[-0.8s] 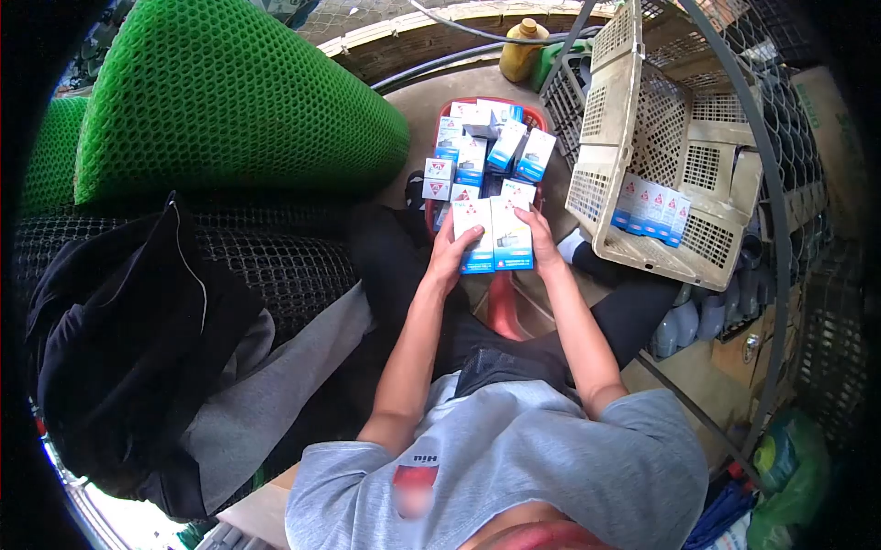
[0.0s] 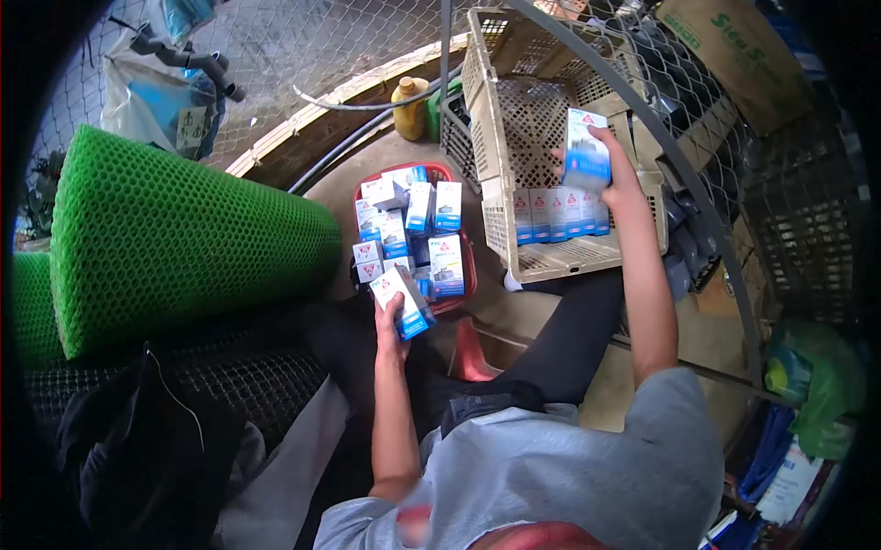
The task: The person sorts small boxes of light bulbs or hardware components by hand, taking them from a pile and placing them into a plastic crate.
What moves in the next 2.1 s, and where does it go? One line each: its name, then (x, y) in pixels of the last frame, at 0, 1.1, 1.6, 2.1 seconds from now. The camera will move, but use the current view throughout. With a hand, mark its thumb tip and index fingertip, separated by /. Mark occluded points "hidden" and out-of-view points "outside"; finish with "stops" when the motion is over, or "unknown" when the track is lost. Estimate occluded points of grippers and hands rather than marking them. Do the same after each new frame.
white and blue small box: (586, 148) (526, 112) (487, 93) (484, 93)
right hand: (590, 128)/(572, 132) (507, 118)/(524, 123) (473, 113)/(486, 85) (476, 111)/(488, 106)

